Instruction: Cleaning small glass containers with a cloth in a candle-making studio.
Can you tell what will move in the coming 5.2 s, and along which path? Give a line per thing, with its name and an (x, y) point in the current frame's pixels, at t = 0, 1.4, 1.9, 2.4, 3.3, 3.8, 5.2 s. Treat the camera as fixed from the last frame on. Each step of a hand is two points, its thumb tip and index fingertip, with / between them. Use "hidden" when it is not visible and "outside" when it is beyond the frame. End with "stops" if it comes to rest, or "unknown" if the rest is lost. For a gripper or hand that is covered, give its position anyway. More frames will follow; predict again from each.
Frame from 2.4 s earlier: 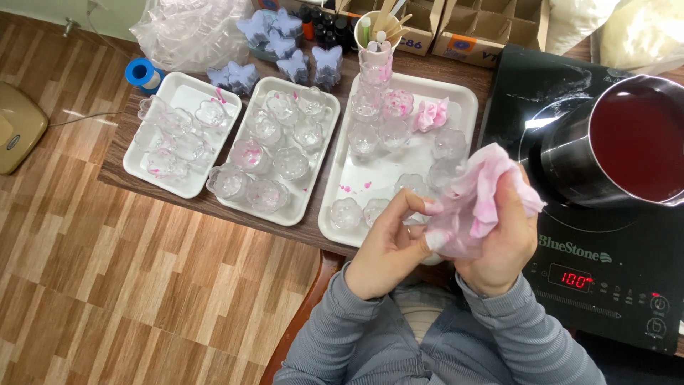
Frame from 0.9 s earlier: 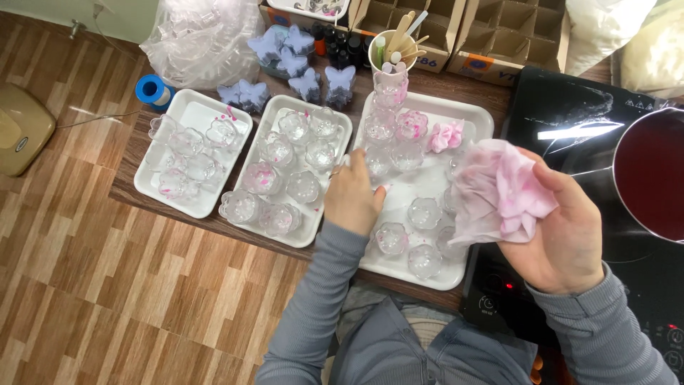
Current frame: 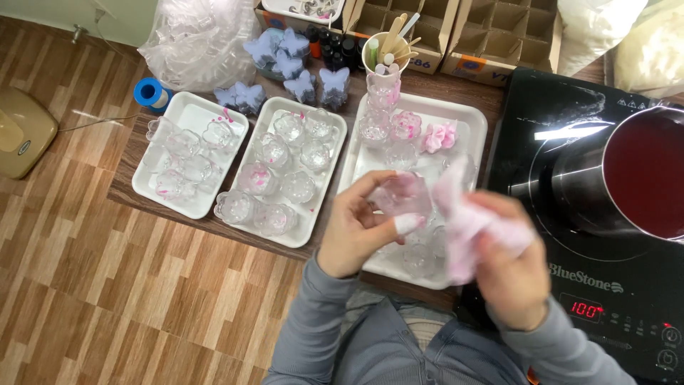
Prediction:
pink-stained white cloth: (473, 225) (472, 224) (467, 250) (459, 248) (494, 241) (497, 220) (486, 220)
small scalloped glass cup: (401, 199) (431, 210) (430, 222) (422, 224) (446, 244) (443, 240) (447, 228)
left hand: (412, 224)/(407, 179) (426, 236)/(409, 197) (428, 253)/(413, 196) (433, 252)/(423, 190) (461, 275)/(442, 202) (447, 269)/(429, 205) (444, 263)/(417, 202)
right hand: (502, 232)/(478, 197) (462, 241)/(483, 215) (441, 254)/(469, 239) (444, 253)/(457, 251) (480, 250)/(491, 223) (485, 219)/(477, 213) (476, 234)/(460, 201)

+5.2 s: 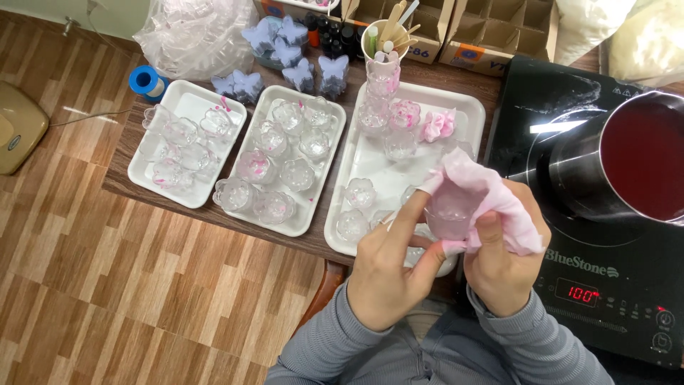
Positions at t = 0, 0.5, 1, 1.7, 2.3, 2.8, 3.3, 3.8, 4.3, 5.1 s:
pink-stained white cloth: (492, 201) (473, 193) (471, 228) (463, 220) (464, 234) (482, 227) (467, 206) (475, 209) (470, 209) (492, 197)
small scalloped glass cup: (453, 209) (434, 197) (417, 192) (430, 195) (426, 194) (434, 205) (434, 205) (439, 225) (427, 208) (441, 214)
left hand: (449, 245)/(423, 184) (444, 233)/(415, 166) (445, 221)/(397, 164) (429, 224)/(413, 157) (439, 227)/(416, 169) (446, 240)/(415, 176) (434, 230)/(418, 172) (435, 242)/(420, 189) (427, 227)/(406, 174) (439, 242)/(423, 184)
right hand: (482, 214)/(465, 183) (458, 229)/(460, 176) (457, 235)/(460, 207) (447, 231)/(446, 202) (449, 238)/(458, 215) (464, 225)/(470, 215) (496, 200)/(450, 171) (490, 195)/(447, 178) (490, 194)/(448, 178) (515, 195)/(509, 181)

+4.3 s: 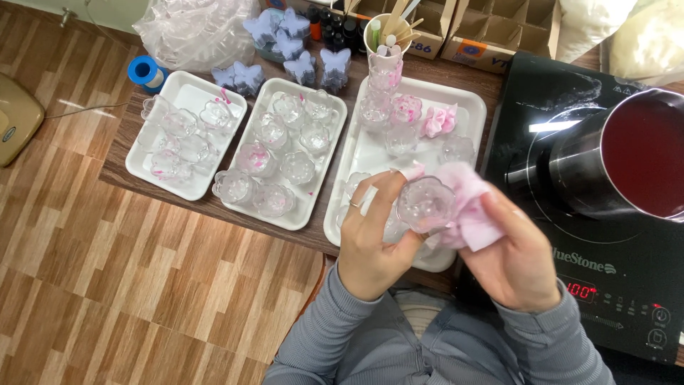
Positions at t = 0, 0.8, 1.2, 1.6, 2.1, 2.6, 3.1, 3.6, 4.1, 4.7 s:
pink-stained white cloth: (468, 206) (490, 194) (476, 216) (469, 224) (470, 213) (453, 218) (466, 215) (449, 225) (459, 221) (449, 222)
small scalloped glass cup: (425, 204) (440, 211) (439, 233) (438, 244) (434, 241) (429, 242) (433, 228) (431, 246) (424, 227) (429, 233)
left hand: (426, 224)/(404, 171) (437, 239)/(422, 181) (441, 255)/(440, 206) (434, 253)/(447, 221) (413, 213)/(447, 232) (413, 209)/(434, 233) (423, 207)/(433, 199) (417, 211)/(432, 246) (402, 194)/(426, 210) (415, 203)/(424, 215)
right hand: (488, 191)/(446, 175) (512, 191)/(506, 178) (459, 224)/(459, 199) (457, 228)/(459, 209) (497, 218)/(478, 184) (446, 222)/(449, 200) (449, 216)/(461, 199) (441, 222)/(442, 210) (443, 216)/(450, 197) (445, 223)/(442, 199)

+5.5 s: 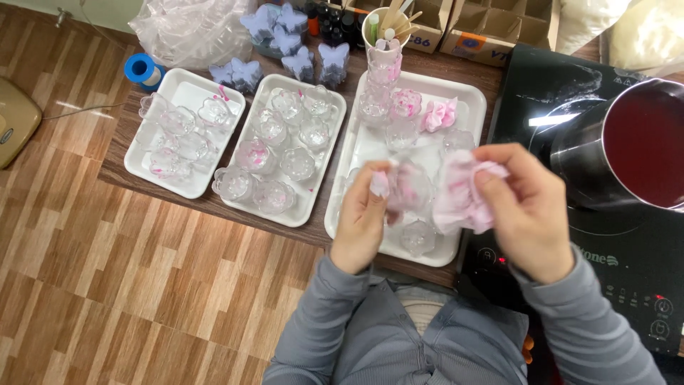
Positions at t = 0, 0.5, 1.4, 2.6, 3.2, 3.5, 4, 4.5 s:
pink-stained white cloth: (465, 192) (432, 170) (447, 147) (410, 185) (414, 190) (438, 190) (442, 195) (415, 198)
small scalloped glass cup: (407, 188) (389, 148) (369, 151) hidden (370, 149) stops
left hand: (384, 179)/(398, 167) (390, 173)/(376, 125) (378, 167)/(354, 142) (386, 163)/(391, 146) (370, 195)/(371, 180) (379, 178)/(380, 168) (435, 207)/(421, 155) (375, 170)/(381, 171)
right hand: (477, 176)/(470, 160) (430, 154)/(419, 132) (474, 159)/(460, 104) (432, 171)/(418, 139) (464, 166)/(452, 148) (496, 167)/(468, 161) (461, 169)/(454, 146) (457, 204)/(440, 174)

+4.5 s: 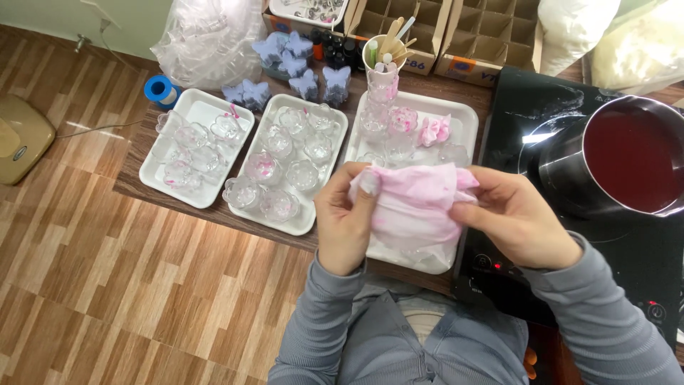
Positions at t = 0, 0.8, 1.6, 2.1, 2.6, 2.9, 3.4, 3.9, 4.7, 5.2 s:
pink-stained white cloth: (415, 205) (447, 199) (451, 201) (449, 212) (497, 163) (501, 154) (507, 158) (495, 180) (536, 179) (453, 222)
small scalloped glass cup: (373, 115) (373, 115) (373, 115) (373, 115) (373, 115) (373, 115) (376, 109) (433, 188) (449, 221) (425, 187)
left hand: (377, 178)/(382, 179) (427, 213)/(424, 180) (469, 241)/(441, 164) (441, 222)/(438, 199) (439, 229)/(419, 165) (389, 142)/(356, 93) (388, 123)/(363, 100) (427, 204)/(429, 156) (439, 237)/(456, 197) (420, 198)/(423, 154)
right hand: (454, 211)/(438, 183) (480, 177)/(448, 166) (472, 185)/(448, 168) (488, 226)/(470, 146) (510, 160)/(503, 135) (512, 155)/(507, 129) (519, 152)/(510, 129) (492, 175)/(506, 154) (538, 172)/(523, 172) (438, 222)/(447, 185)

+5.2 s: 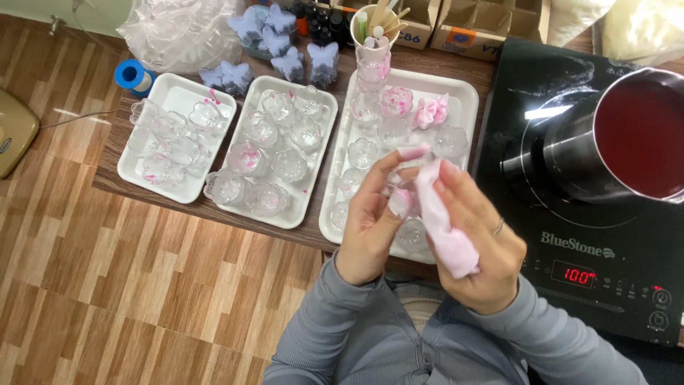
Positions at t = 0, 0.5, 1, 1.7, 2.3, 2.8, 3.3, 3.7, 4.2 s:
pink-stained white cloth: (444, 222) (477, 203) (461, 217) (461, 193) (456, 187) (436, 209) (445, 210) (450, 187) (460, 175)
small scalloped glass cup: (413, 187) (423, 199) (408, 188) (401, 178) (406, 182) (398, 181) (405, 190) (410, 176) (408, 195)
left hand: (408, 199)/(413, 148) (403, 204)/(421, 161) (410, 208)/(400, 149) (436, 197)/(387, 139) (401, 192)/(384, 141) (411, 197)/(386, 143) (415, 210)/(401, 153) (406, 193)/(384, 133) (414, 212)/(397, 149)
right hand: (428, 222)/(437, 184) (455, 200)/(456, 161) (441, 223)/(446, 188) (449, 211)/(444, 169) (452, 208)/(445, 163) (416, 224)/(435, 162) (418, 217)/(439, 159) (434, 194)/(439, 152) (452, 184)/(438, 149)

